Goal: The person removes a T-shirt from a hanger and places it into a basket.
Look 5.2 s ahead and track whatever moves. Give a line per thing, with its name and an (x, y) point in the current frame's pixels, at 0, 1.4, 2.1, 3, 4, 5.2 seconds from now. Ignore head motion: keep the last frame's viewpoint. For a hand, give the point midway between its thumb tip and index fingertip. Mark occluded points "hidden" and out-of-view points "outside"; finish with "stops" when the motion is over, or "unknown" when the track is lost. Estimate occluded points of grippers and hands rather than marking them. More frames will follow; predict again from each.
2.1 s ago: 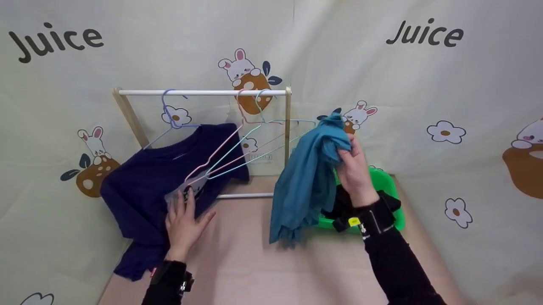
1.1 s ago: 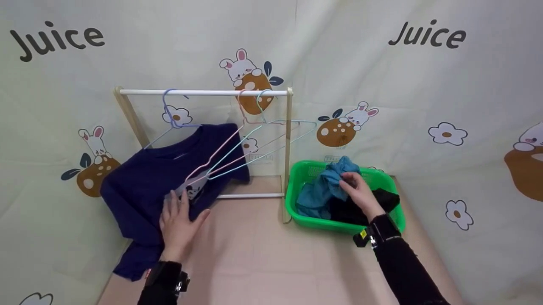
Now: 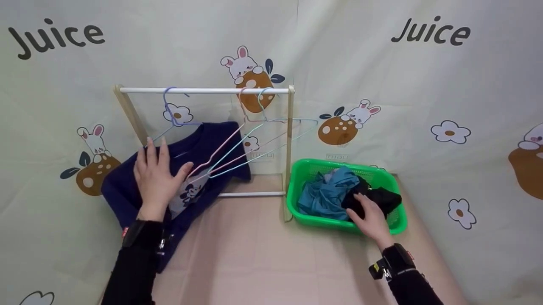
navy printed T-shirt: (176, 191) (181, 185) (177, 186) (186, 212) (180, 230) (204, 235)
blue wire hanger: (176, 127) (179, 127) (174, 132) (176, 172) (202, 202) (245, 211)
left hand: (174, 154) (177, 130) (169, 135) (172, 173) (196, 205) (241, 207)
right hand: (348, 205) (347, 229) (347, 230) (346, 229) (332, 225) (299, 225)

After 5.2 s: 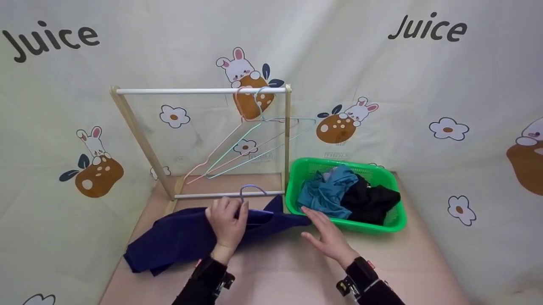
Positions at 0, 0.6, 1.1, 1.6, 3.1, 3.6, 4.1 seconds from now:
navy printed T-shirt: (204, 236) (216, 236) (243, 229) (252, 225) (249, 241) (248, 240) (244, 240)
blue wire hanger: (244, 210) (249, 208) (236, 201) (224, 195) (267, 211) (288, 206) (311, 199)
left hand: (240, 206) (246, 204) (233, 199) (221, 198) (253, 202) (249, 199) (236, 197)
right hand: (298, 224) (305, 222) (328, 212) (343, 207) (321, 219) (344, 217) (366, 216)

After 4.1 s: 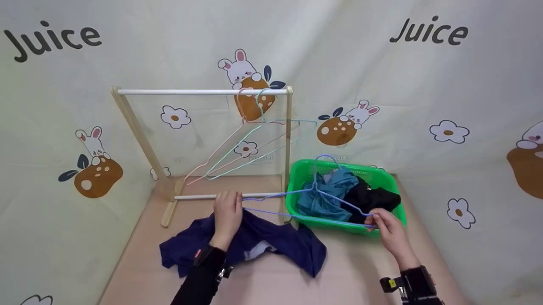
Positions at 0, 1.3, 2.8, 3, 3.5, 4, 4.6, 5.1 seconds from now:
blue wire hanger: (311, 202) (298, 201) (183, 153) (173, 153) (165, 151) (189, 133) (213, 140) (218, 138)
left hand: (237, 198) (234, 205) (123, 196) (114, 199) (113, 202) (129, 178) (153, 175) (158, 181)
right hand: (367, 219) (350, 216) (356, 214) (356, 215) (351, 218) (337, 225) (316, 236) (298, 247)

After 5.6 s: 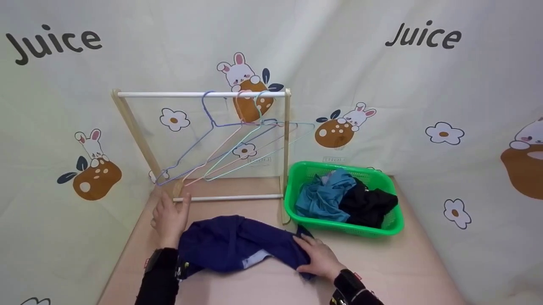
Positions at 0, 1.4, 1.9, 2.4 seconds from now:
navy printed T-shirt: (243, 245) (261, 229) (303, 190) (340, 169)
left hand: (172, 195) (208, 219) (212, 223) (209, 226)
right hand: (292, 255) (298, 204) (329, 155) (362, 140)

